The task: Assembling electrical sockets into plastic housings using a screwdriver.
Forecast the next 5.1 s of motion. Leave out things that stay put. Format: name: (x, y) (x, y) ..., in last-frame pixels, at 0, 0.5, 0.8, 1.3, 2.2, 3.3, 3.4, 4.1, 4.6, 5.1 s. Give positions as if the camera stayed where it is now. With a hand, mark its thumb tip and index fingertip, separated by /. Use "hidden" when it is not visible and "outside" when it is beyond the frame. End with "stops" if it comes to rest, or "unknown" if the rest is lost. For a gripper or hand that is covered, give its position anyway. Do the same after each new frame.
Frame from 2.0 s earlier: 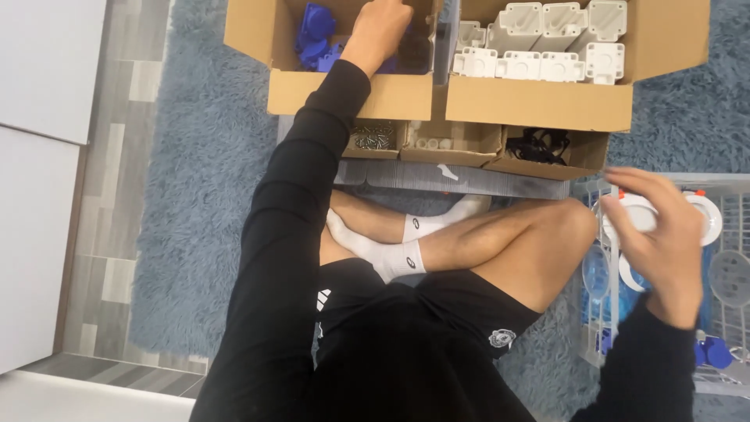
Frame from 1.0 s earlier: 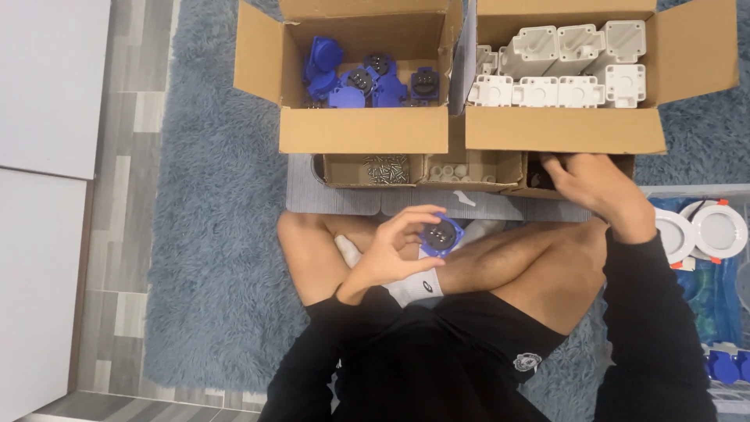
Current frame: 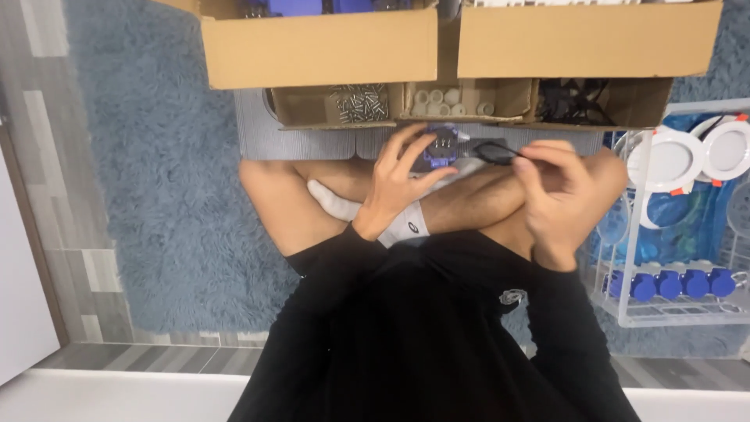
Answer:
black rubber gasket: (495, 152) (459, 143) (444, 151) (440, 152) (440, 155) (439, 160) (438, 161) (436, 163) stops
left hand: (456, 167)/(433, 134) (430, 164)/(446, 151) (425, 161)/(437, 161) (426, 153)/(437, 151) (429, 158)/(435, 154) (424, 168)/(425, 165) (426, 170)/(425, 166) (430, 176)/(426, 159) (431, 175)/(424, 151) (430, 177)/(422, 148)
right hand: (518, 154)/(525, 150) (469, 155)/(476, 144) (464, 152)/(469, 140) (458, 152)/(455, 149) (455, 150)/(452, 149) (460, 163)/(451, 164) (461, 163)/(451, 165) (458, 164)/(451, 165) stops

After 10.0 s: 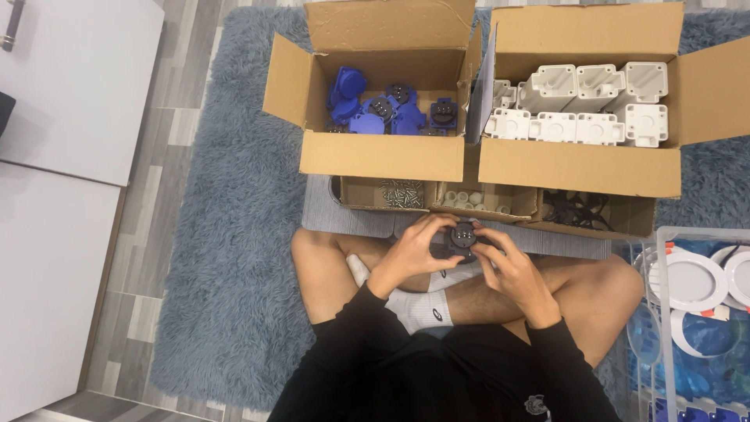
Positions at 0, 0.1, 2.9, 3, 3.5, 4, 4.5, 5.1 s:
blue socket with black terminal block: (462, 237) (462, 237) hidden hidden (460, 290) (463, 273) (454, 269) (431, 263)
black rubber gasket: (458, 245) (458, 245) hidden hidden (459, 287) (463, 268) (453, 266) (426, 270)
white plastic housing: (511, 124) (511, 124) (511, 124) (511, 124) (511, 124) (511, 124) (511, 124) (524, 111)
left hand: (459, 260)/(456, 225) (459, 260)/(456, 225) (419, 260)/(414, 248) (450, 290)/(467, 268) (472, 308)/(472, 271) (481, 305)/(470, 250) (471, 287)/(463, 242) (439, 285)/(429, 241)

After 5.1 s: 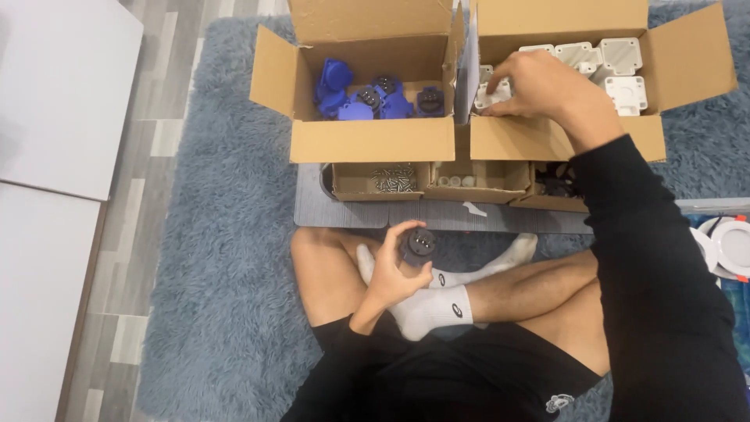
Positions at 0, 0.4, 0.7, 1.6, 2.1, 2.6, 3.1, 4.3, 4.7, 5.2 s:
blue socket with black terminal block: (418, 245) (409, 241) (410, 242) (442, 257) (422, 269) (406, 262) (417, 262) (413, 254) (418, 261) (436, 271)
white plastic housing: (495, 96) (525, 74) (482, 231) (470, 256) (447, 262) (428, 253) (432, 251) (429, 242) (431, 248) (436, 255)
small white cable gland: hidden hidden hidden hidden hidden hidden hidden (449, 246) (449, 253) (460, 259)
left hand: (428, 267)/(416, 224) (412, 264)/(398, 229) (419, 260)/(408, 217) (454, 280)/(448, 237) (426, 275)/(439, 226) (421, 259)/(422, 233) (439, 269)/(430, 236) (429, 251)/(424, 226) (439, 263)/(430, 232) (459, 283)/(440, 245)
right hand: (493, 114)/(497, 90) (522, 104)/(535, 46) (482, 256)/(493, 204) (467, 277)/(468, 235) (444, 282)/(448, 251) (480, 178)/(486, 171) (451, 166)/(466, 171) (450, 252)/(451, 241) (454, 263)/(450, 256) (457, 263)/(454, 258)

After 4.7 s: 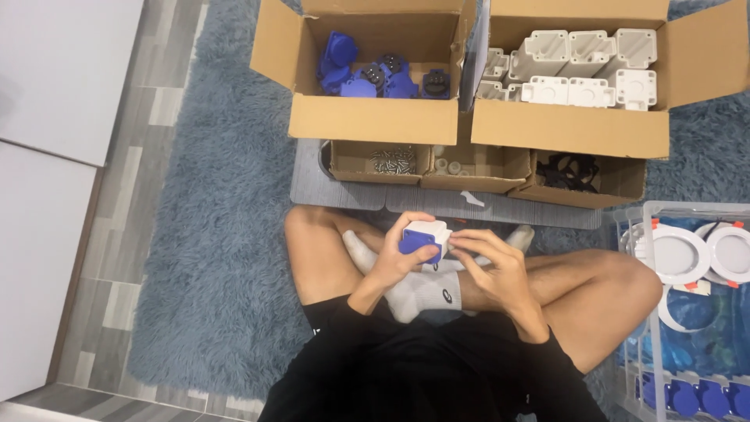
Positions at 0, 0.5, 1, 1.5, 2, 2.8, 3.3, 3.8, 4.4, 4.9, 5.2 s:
blue socket with black terminal block: (418, 245) (435, 257) (448, 271) (430, 225) (449, 206) (460, 202) stops
white plastic housing: (432, 233) (437, 241) (451, 253) (433, 238) (449, 216) (452, 209) stops
small white cable gland: (450, 239) (461, 245) (457, 236) (454, 225) (472, 205) hidden hidden hidden hidden (487, 202) (487, 202)
orange-handled screwdriver: (459, 223) hidden hidden hidden hidden (581, 277) (435, 181) (481, 195) (528, 224) (542, 213) (533, 188)
small metal screw: hidden hidden hidden hidden hidden hidden hidden hidden (413, 172) (418, 165) (414, 131)
left hand: (440, 249)/(433, 217) (458, 270)/(442, 230) (466, 280)/(459, 240) (458, 255)/(430, 213) (464, 230)/(442, 188) (415, 256)/(397, 235) (443, 295)/(437, 277) (412, 246)/(407, 229) (409, 181)/(409, 168) (417, 175)/(416, 159) (413, 141)/(416, 125)
right hand: (455, 250)/(451, 242) (458, 250)/(455, 245) (467, 236)/(454, 250) (451, 245)/(462, 226) (459, 216)/(463, 214) (607, 298)/(652, 287) (451, 189)/(458, 176) (493, 208)/(510, 197) (549, 241)/(595, 240) (569, 226)/(610, 228) (549, 201)/(592, 205)

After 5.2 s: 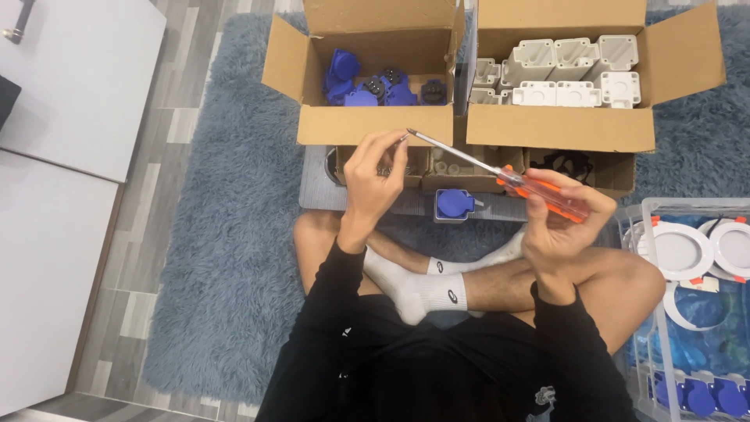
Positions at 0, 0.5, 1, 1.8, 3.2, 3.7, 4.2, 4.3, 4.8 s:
orange-handled screwdriver: (512, 181) (531, 186) (540, 216) (525, 239) (509, 150) (499, 143) (493, 149) (493, 153) (493, 146)
small metal screw: (403, 137) (394, 147) (398, 192) (422, 217) (461, 186) hidden hidden hidden hidden
left hand: (403, 147)/(405, 131) (392, 154)/(395, 147) (398, 199)/(396, 193) (417, 225)/(413, 215) (469, 214)/(459, 199) stops
right hand: (532, 196)/(571, 197) (558, 202)/(595, 200) (580, 232)/(603, 220) (557, 251)/(575, 240) (513, 142)/(536, 117) (485, 151)/(506, 94) (499, 158)/(486, 90) (513, 164)/(489, 92) (463, 140)/(493, 92)

